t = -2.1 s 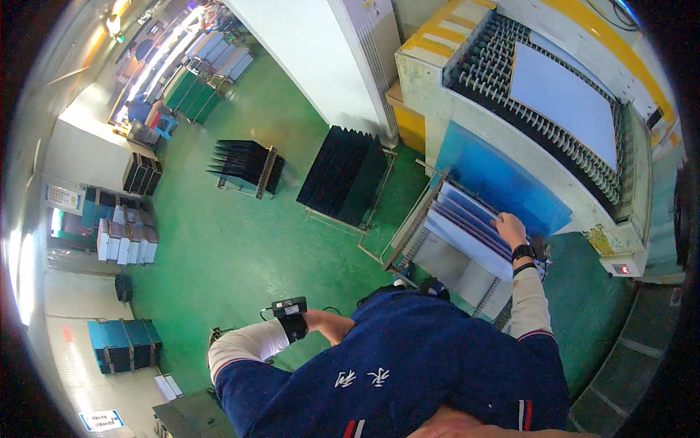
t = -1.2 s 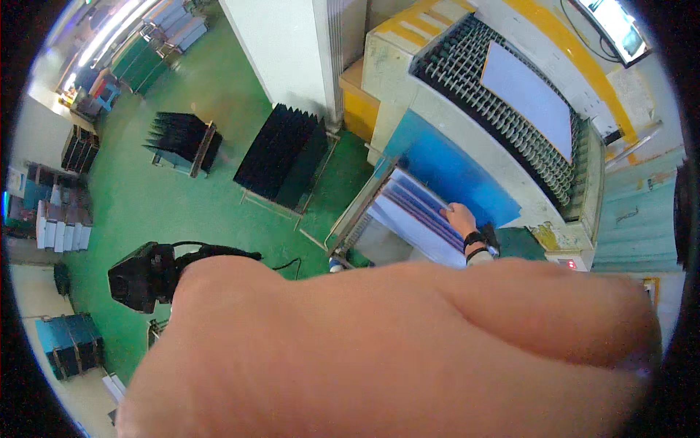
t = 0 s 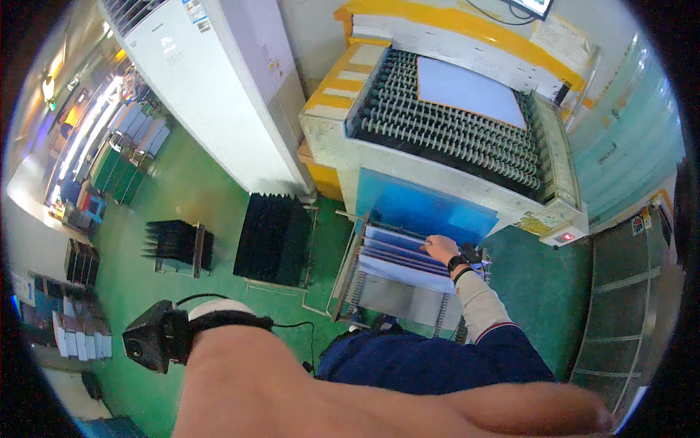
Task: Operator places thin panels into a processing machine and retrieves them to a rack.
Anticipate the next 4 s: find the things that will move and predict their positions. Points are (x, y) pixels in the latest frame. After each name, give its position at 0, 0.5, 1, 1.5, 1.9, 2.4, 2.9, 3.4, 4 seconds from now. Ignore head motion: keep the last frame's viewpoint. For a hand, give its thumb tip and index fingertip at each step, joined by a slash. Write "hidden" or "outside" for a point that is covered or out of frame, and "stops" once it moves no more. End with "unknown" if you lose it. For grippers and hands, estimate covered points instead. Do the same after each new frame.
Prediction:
thin pale blue panel: (402, 237) (408, 240) (412, 242) (414, 244) (417, 243) (421, 244) (434, 244) (487, 167) (482, 123)
right hand: (423, 246)/(430, 246) (417, 247)/(425, 247) (421, 247)/(428, 248) (420, 247)/(427, 249) (419, 249)/(428, 249) (420, 248)/(426, 248) (433, 244)/(435, 245) (510, 185)/(507, 186) (490, 147)/(487, 147)

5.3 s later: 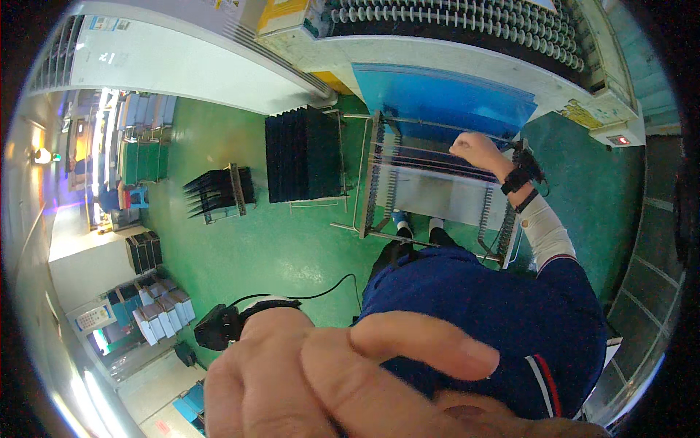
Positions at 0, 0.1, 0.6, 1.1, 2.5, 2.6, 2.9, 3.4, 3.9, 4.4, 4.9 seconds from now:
thin pale blue panel: (440, 153) (440, 153) (440, 153) (440, 153) (438, 164) (437, 166) (442, 160) (445, 163) (443, 165) (447, 168) (430, 242)
right hand: (453, 150)/(459, 149) (452, 160)/(459, 158) (454, 158)/(462, 156) (452, 161)/(459, 157) (453, 159)/(460, 156) (451, 159)/(458, 157) (450, 158)/(460, 157) (451, 158)/(461, 156) (452, 157)/(461, 157) (459, 154)/(464, 156) (514, 119)/(520, 114)

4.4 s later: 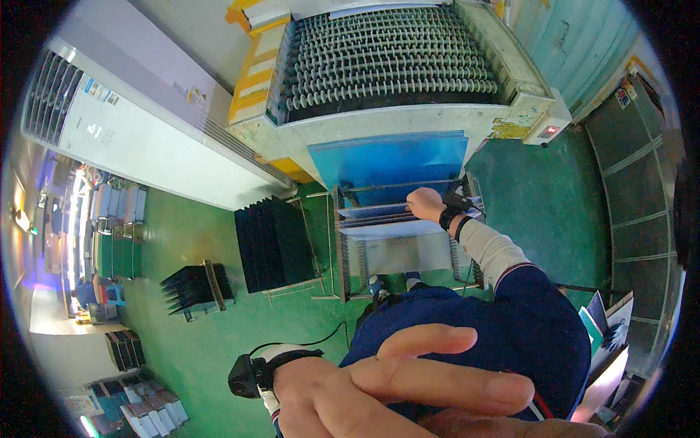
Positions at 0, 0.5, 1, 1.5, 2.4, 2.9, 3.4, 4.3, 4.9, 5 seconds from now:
thin pale blue panel: (396, 208) (367, 168) (382, 72) (390, 39) (290, 60) stops
left hand: outside outside outside (388, 418)/(427, 311) (333, 377)/(422, 342) (297, 423)/(360, 426) outside (222, 387)/outside outside/(435, 424) outside/(434, 420)
right hand: (409, 204)/(415, 205) (440, 151)/(445, 145) (440, 98)/(439, 96) (412, 75)/(414, 76) (417, 98)/(409, 103) (415, 167)/(408, 172) (401, 198)/(399, 203) (404, 201)/(404, 206) stops

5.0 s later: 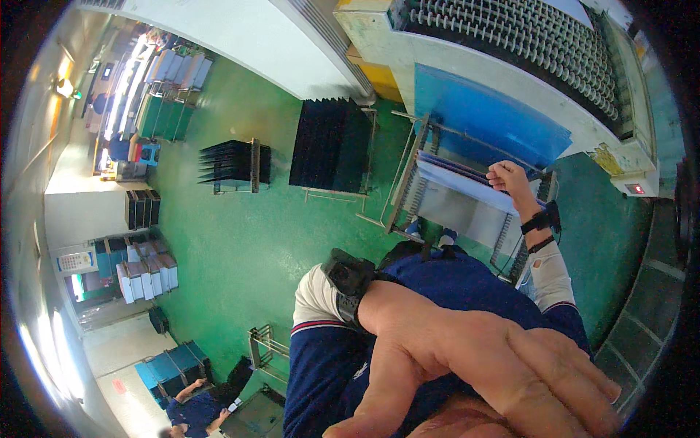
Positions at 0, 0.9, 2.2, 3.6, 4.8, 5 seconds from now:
thin pale blue panel: (460, 168) (460, 168) (464, 165) (550, 68) outside outside
left hand: (370, 428)/outside (345, 421)/outside (272, 289)/(389, 269) (422, 232)/(426, 206) (402, 242)/(398, 239) (394, 247)/(390, 245)
right hand: (497, 165)/(492, 170) (497, 165)/(493, 169) (472, 172)/(481, 174) (609, 104)/(608, 100) (500, 117)/(497, 120) (482, 181)/(486, 178)

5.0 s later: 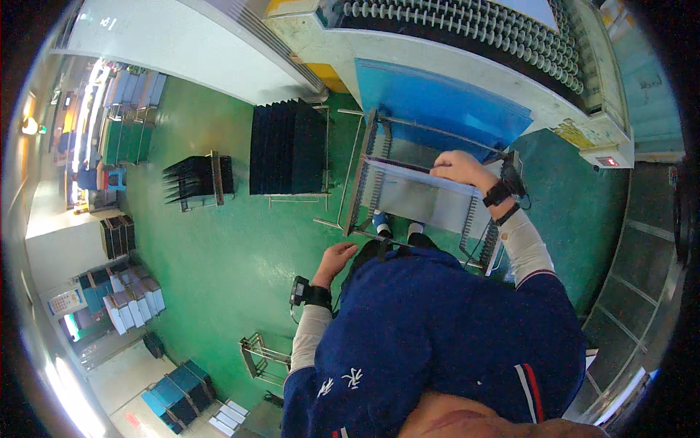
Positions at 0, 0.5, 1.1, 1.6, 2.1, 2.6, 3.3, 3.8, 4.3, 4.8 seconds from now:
thin pale blue panel: (418, 170) (406, 180) (405, 185) (475, 76) (492, 38) (489, 17) (480, 6) outside stops
thin pale blue panel: (418, 177) (418, 177) (418, 177) (418, 177) (418, 177) (418, 177) (418, 177) (418, 177) (423, 179) (432, 179)
left hand: (355, 248)/(352, 246) (336, 253)/(339, 255) (338, 246)/(341, 248) (336, 247)/(339, 250) (334, 253)/(337, 256) (336, 245)/(339, 249) (337, 249)/(342, 254) (338, 249)/(341, 252) (338, 238)/(342, 243) (342, 226)/(342, 232)
right hand: (436, 171)/(440, 167) (443, 176)/(449, 175) (446, 179)/(456, 176) (557, 106)/(561, 115) (528, 88)/(528, 87) (518, 68)/(510, 71) (493, 42)/(500, 28) (474, 55)/(481, 37) (438, 181)/(441, 179) (444, 180)/(450, 180)

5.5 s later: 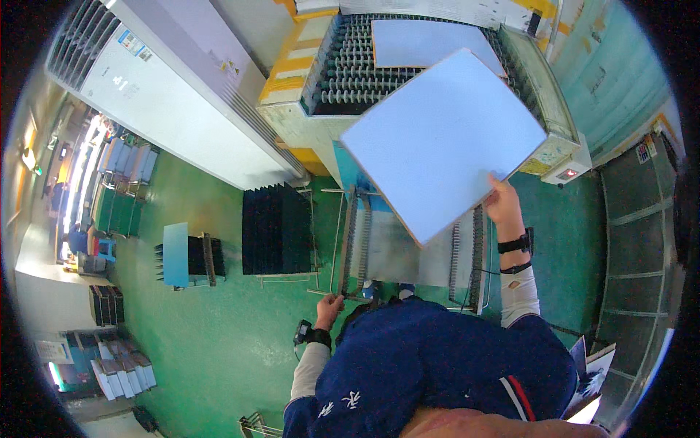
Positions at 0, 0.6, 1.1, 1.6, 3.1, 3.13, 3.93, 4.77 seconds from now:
thin pale blue panel: (443, 142) (446, 111) (442, 97) (443, 89) (380, 95) (380, 95) (380, 95) hidden
left hand: (342, 296)/(339, 302) (340, 299)/(338, 303) (355, 305)/(352, 318) (382, 304)/(372, 314) (392, 307)/(382, 316) (390, 305)/(380, 312) (352, 282)/(335, 264) (354, 282)/(340, 266)
right hand: (492, 171)/(488, 169) (463, 155)/(461, 154) (459, 138)/(456, 142) (458, 131)/(454, 137) (393, 232)/(388, 228) (394, 246)/(393, 243) (377, 308)/(376, 320) (387, 310)/(393, 309)

